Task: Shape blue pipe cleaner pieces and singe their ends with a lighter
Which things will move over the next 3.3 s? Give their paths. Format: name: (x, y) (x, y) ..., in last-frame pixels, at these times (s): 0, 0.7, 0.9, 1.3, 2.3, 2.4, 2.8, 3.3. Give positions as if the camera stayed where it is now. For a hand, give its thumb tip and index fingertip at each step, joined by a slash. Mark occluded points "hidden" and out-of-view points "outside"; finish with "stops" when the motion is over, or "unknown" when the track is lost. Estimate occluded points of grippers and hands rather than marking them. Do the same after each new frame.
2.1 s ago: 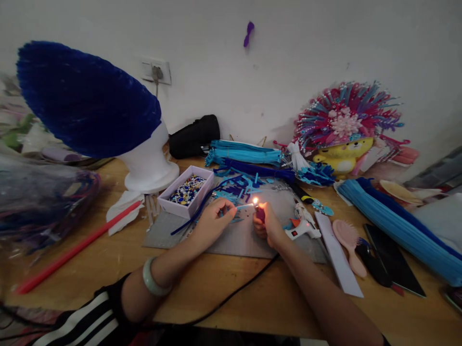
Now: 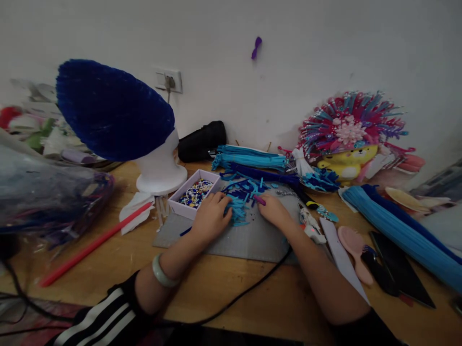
purple lighter: (261, 201) (267, 213) (268, 213) (267, 212) (267, 215) stops
light blue pipe cleaner piece: (253, 197) (249, 211) (249, 212) (245, 209) (246, 213) (247, 213) (248, 211) (252, 211)
left hand: (229, 207)/(232, 203) (243, 216)/(243, 224) (246, 217)/(244, 224) (240, 217)/(240, 221) (242, 215)/(237, 223) stops
right hand: (258, 204)/(255, 206) (258, 210)/(253, 207) (258, 210)/(253, 207) (259, 209)/(255, 207) (264, 200)/(265, 221) stops

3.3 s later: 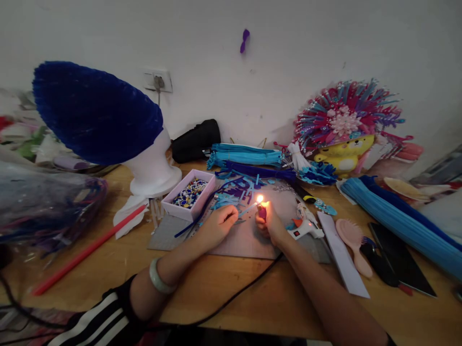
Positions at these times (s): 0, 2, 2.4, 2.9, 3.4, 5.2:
light blue pipe cleaner piece: (247, 209) (246, 207) (242, 204) (244, 211) (241, 216) (246, 210)
right hand: (254, 199)/(259, 219) (255, 197)/(258, 219) (253, 198)/(254, 214) (244, 208)/(247, 217) (240, 216)/(246, 220) (255, 197)/(258, 221)

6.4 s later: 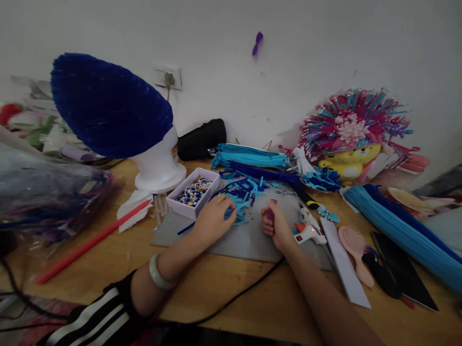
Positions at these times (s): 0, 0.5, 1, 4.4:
purple lighter: (271, 211) (259, 200) (272, 201) hidden
light blue pipe cleaner piece: hidden (254, 194) (257, 197) (248, 210)
left hand: (233, 210)/(233, 213) (227, 206)/(228, 207) (227, 210)/(235, 209) (239, 215)/(237, 225)
right hand: (265, 197)/(262, 214) (255, 202)/(251, 199) (262, 198)/(256, 206) unknown

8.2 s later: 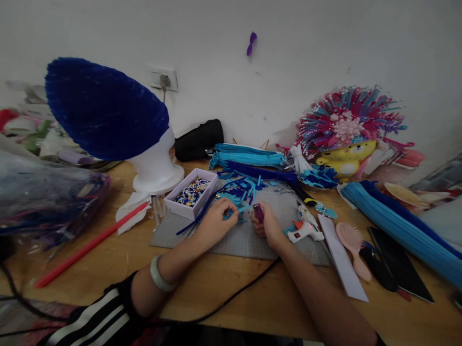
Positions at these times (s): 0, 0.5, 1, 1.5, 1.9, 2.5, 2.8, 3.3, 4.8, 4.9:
purple lighter: (258, 213) (269, 207) (267, 205) (264, 211) (264, 211) (264, 211) (264, 211) (266, 210) (266, 215) (266, 215)
bunch of short light blue pipe cleaner pieces: (228, 201) (228, 201) (228, 201) (234, 210) (232, 210) (231, 208) (231, 208) (231, 207) (227, 204) (227, 201)
left hand: (233, 212)/(235, 217) (227, 206)/(229, 207) (228, 208)/(231, 209) (225, 205)/(233, 200) (243, 226)/(239, 201) (236, 225)/(237, 204) (235, 227)/(237, 206) (240, 220)/(237, 199) (243, 218)/(244, 202) (242, 215)/(244, 201)
right hand: (258, 198)/(255, 219) (260, 202)/(257, 205) (262, 209)/(260, 211) (262, 214)/(263, 212) (262, 214)/(263, 213) (262, 214)/(263, 214) (262, 213)/(263, 213) (264, 212)/(266, 211) unknown

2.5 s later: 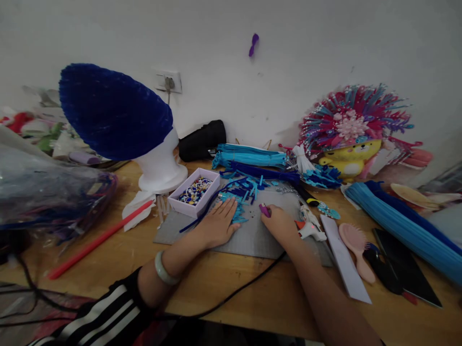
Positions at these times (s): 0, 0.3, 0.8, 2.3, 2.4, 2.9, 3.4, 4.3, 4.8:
dark blue pipe cleaner piece: (253, 198) (253, 198) (253, 198) hidden (251, 199) (243, 212) (238, 215) (242, 236) (245, 250)
light blue pipe cleaner piece: hidden hidden hidden hidden (253, 187) (244, 194) (245, 200) (255, 206) (243, 208)
light blue pipe cleaner piece: hidden hidden hidden hidden (247, 190) (242, 200) (243, 208) hidden hidden
left hand: (238, 224)/(239, 203) (236, 226)/(239, 205) (242, 219)/(239, 199) (244, 217)/(245, 202) (243, 214)/(245, 200) (246, 215)/(243, 200) (243, 216)/(247, 211) (248, 230)/(249, 227) (244, 210)/(236, 222)

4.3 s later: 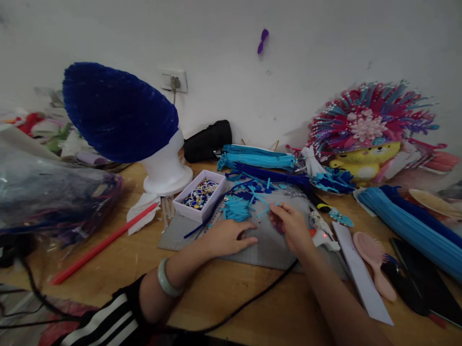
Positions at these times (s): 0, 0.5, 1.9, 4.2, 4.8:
purple lighter: (277, 223) hidden (275, 209) (270, 219) hidden
dark blue pipe cleaner piece: (250, 246) (253, 263) stops
light blue pipe cleaner piece: (263, 212) (250, 214) (247, 202) (258, 217) (253, 218)
left hand: (256, 238)/(256, 234) (251, 217)/(243, 230) (245, 209)/(241, 225) (253, 221)/(243, 240) (249, 227)/(237, 235)
right hand: (267, 204)/(271, 214) (257, 218)/(254, 222) (270, 204)/(269, 213) (265, 204)/(266, 224) unknown

